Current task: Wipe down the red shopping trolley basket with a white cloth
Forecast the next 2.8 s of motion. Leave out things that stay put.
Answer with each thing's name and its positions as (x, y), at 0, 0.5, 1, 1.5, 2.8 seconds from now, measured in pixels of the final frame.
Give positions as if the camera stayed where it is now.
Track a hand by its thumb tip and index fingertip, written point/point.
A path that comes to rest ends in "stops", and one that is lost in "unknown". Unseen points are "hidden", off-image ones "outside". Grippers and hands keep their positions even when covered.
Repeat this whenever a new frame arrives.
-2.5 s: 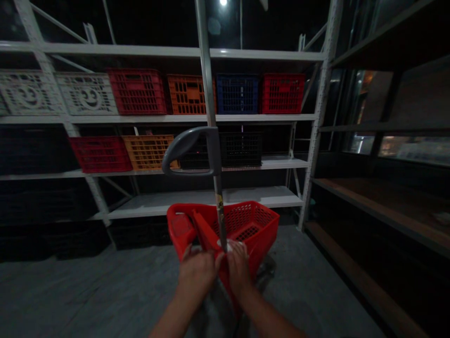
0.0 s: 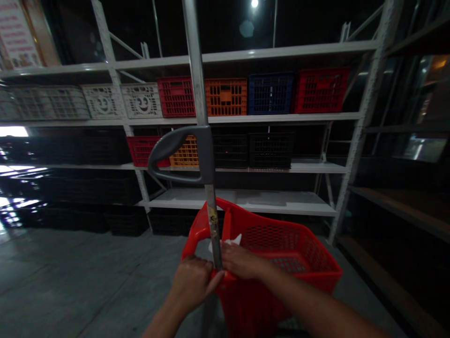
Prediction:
red shopping trolley: (260, 265) (266, 270) (268, 266) (269, 266) (267, 259)
white cloth: (228, 244) (226, 215) (232, 259) (310, 281) (281, 268)
left hand: (222, 269)/(210, 275) (224, 270)/(211, 276) (224, 257)/(211, 262) (222, 252)/(210, 257) (224, 243)/(211, 248)
right hand: (219, 259)/(215, 251) (224, 217)/(222, 216) (229, 264)/(224, 264) (320, 285)/(310, 279) (287, 266)/(279, 257)

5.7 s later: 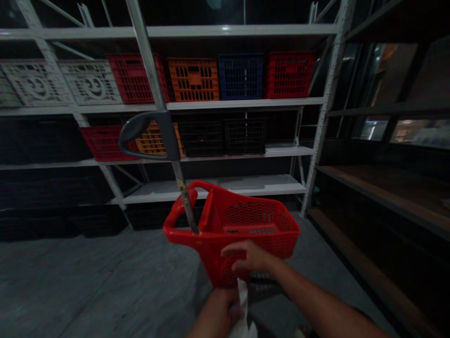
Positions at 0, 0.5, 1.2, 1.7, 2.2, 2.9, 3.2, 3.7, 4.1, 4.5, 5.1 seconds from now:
white cloth: hidden (238, 286) (234, 292) (236, 288) (229, 308) (244, 234) (217, 229) (223, 228) (254, 225) (211, 226) (278, 228)
right hand: (231, 266)/(224, 251) (250, 251)/(249, 254) (259, 261)/(261, 258) (250, 284)/(242, 275) (230, 290)/(219, 276) (252, 242)/(241, 234) (207, 241)/(200, 227) (235, 239)/(223, 231) (256, 239)/(249, 226) (220, 238)/(212, 225) (281, 244)/(273, 231)

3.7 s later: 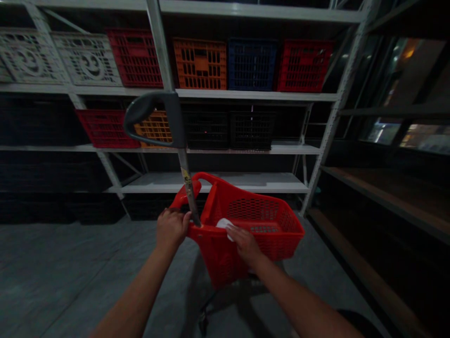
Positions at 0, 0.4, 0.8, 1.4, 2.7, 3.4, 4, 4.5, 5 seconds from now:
red shopping trolley: (239, 229) (238, 228) (237, 230) (234, 228) (232, 224) (225, 220) (225, 218) (225, 221) (222, 230)
white cloth: (226, 227) (259, 225) (213, 224) (283, 229) (271, 229) (271, 245) (264, 247) (258, 256) (280, 224)
left hand: (190, 214)/(184, 221) (193, 212)/(187, 219) (188, 210)/(183, 217) (183, 208)/(180, 214) (246, 239)/(245, 226) (262, 246)/(258, 249) (254, 246)/(249, 252) (251, 247)/(248, 255) (235, 262)/(231, 272)
right hand: (239, 239)/(227, 230) (260, 239)/(254, 226) (223, 238)/(216, 223) (286, 247)/(278, 232) (272, 247)/(266, 234) (279, 262)/(272, 247) (264, 268)/(258, 255) (260, 276)/(254, 261) (285, 233)/(279, 224)

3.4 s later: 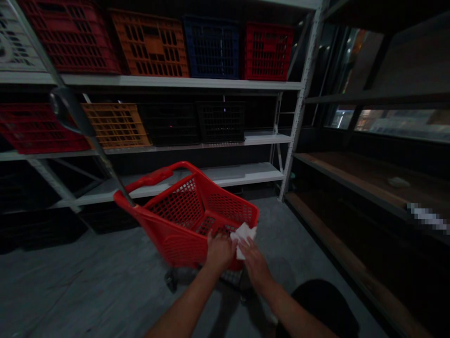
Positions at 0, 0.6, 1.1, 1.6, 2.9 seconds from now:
red shopping trolley: (195, 220) (196, 218) (195, 221) (192, 231) (186, 237)
white cloth: (243, 237) (236, 240) (231, 250) (253, 215) (225, 240)
left hand: (234, 240)/(231, 243) (226, 241)/(223, 248) (224, 243)/(221, 251) (206, 261)/(203, 271) (208, 280)/(201, 287)
right hand: (252, 251)/(244, 238) (237, 261)/(231, 248) (233, 269)/(226, 256) (258, 222)/(252, 215) (227, 257)/(217, 249)

